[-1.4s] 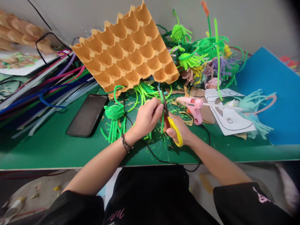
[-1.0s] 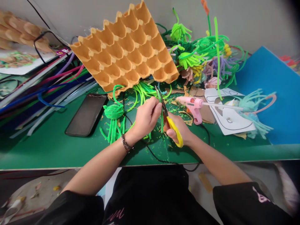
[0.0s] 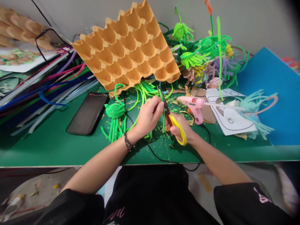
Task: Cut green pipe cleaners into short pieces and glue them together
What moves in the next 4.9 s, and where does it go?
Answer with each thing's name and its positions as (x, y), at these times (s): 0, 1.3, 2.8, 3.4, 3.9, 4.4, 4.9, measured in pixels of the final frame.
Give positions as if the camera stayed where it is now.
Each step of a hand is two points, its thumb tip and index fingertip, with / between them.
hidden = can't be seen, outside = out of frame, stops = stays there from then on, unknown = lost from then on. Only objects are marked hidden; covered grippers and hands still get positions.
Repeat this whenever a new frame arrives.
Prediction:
yellow and red handled scissors: (169, 114) (170, 112) (190, 103) (172, 110) (174, 109) (177, 107) (174, 110)
short green pipe cleaner piece: (164, 115) (163, 115) (167, 127) (167, 103) (167, 103) (164, 98) (167, 101)
left hand: (163, 103)/(158, 112) (165, 102)/(159, 111) (176, 117)/(172, 122) (165, 107)/(163, 113) (166, 108)/(163, 113) (162, 102)/(163, 106) (165, 106)/(165, 108)
right hand: (172, 129)/(168, 126) (167, 124)/(170, 124) (174, 107)/(175, 111) (162, 124)/(168, 117) (168, 115)/(175, 121) (166, 121)/(168, 113) (164, 122)/(170, 117)

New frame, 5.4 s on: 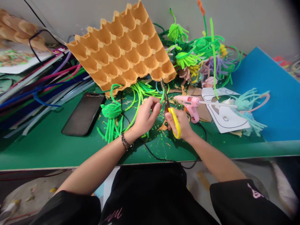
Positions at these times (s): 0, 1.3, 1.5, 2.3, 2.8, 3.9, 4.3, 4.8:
short green pipe cleaner piece: (162, 100) (159, 99) (160, 97) (161, 102) (161, 103) (161, 110) stops
right hand: (164, 113)/(170, 122) (163, 113)/(165, 113) (159, 117)/(164, 115) (156, 122)/(160, 117) (156, 122)/(165, 119) (162, 121)/(166, 121) (164, 120)/(167, 121) (165, 113)/(173, 122)

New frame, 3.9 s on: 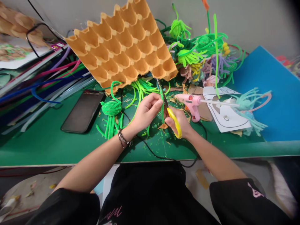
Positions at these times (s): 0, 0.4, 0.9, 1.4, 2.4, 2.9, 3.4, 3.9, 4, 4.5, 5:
yellow and red handled scissors: (168, 109) (169, 108) (171, 106) (173, 106) (176, 106) (172, 108) (166, 111) stops
short green pipe cleaner piece: (149, 129) (149, 129) (149, 129) (149, 129) (149, 129) (158, 97) (161, 104) (163, 107) (165, 107) (161, 111) (159, 107)
left hand: (164, 101)/(161, 104) (165, 100)/(161, 105) (164, 100)/(159, 105) (140, 103)/(135, 109) (158, 107)/(155, 108) (160, 93)/(157, 84) (160, 96)/(159, 97) (163, 100)/(161, 102) (163, 101)/(162, 103) (164, 98)/(159, 103) (161, 95)/(157, 99)
right hand: (163, 119)/(167, 120) (165, 118)/(168, 119) (166, 111)/(174, 120) (165, 111)/(172, 118) (168, 111)/(172, 117) (163, 116)/(163, 113) (156, 121)/(160, 115) (155, 122)/(159, 116) (157, 122)/(158, 115) (159, 124)/(164, 120) (159, 116)/(169, 124)

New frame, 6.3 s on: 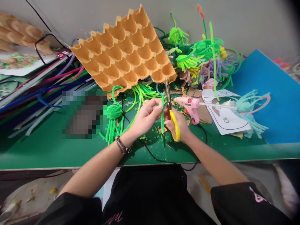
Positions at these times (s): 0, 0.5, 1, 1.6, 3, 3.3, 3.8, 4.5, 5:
yellow and red handled scissors: (170, 111) (168, 113) (171, 109) (187, 105) (165, 116) (165, 116) (166, 117) (171, 113) (173, 110)
short green pipe cleaner piece: (163, 114) (161, 117) (161, 115) (163, 129) (158, 103) (158, 104) (156, 102) (135, 100) (118, 99)
left hand: (165, 105)/(162, 108) (164, 105)/(161, 109) (164, 105)/(161, 110) (171, 116)/(169, 121) (159, 107)/(155, 117) (159, 107)/(154, 117) (156, 104)/(151, 115) (159, 106)/(154, 117) (122, 104)/(119, 117)
right hand: (163, 121)/(165, 118) (163, 126)/(164, 121) (164, 115)/(170, 122) (168, 111)/(169, 115) (158, 131)/(160, 120) (159, 131)/(163, 123) (161, 126)/(166, 128) (167, 120)/(169, 127) (168, 118)/(167, 121)

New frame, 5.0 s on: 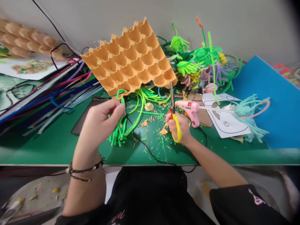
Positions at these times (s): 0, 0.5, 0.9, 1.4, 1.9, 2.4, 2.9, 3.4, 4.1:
left hand: (127, 107)/(124, 118) (127, 122)/(127, 123) (136, 127)/(133, 128) (93, 120)/(85, 106) (88, 126)/(86, 107) (89, 126)/(87, 107) (89, 109)/(87, 99) (157, 114)/(159, 113) (154, 105)/(154, 106)

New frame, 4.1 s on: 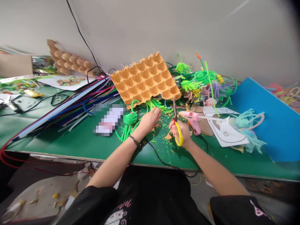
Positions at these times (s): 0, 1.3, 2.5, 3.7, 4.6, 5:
yellow and red handled scissors: (176, 121) (170, 124) (173, 122) (169, 125) stops
short green pipe cleaner piece: hidden (162, 125) (168, 114) (163, 108) (166, 112) (165, 112)
left hand: (161, 114)/(161, 115) (167, 115)/(163, 118) (169, 116)/(166, 118) (162, 113)/(162, 122) (166, 117)/(163, 127) (166, 117)/(163, 128)
right hand: (171, 125)/(170, 129) (165, 130)/(166, 127) (168, 126)/(167, 124) (163, 132)/(164, 127) (162, 133)/(163, 129) (164, 132)/(167, 133)

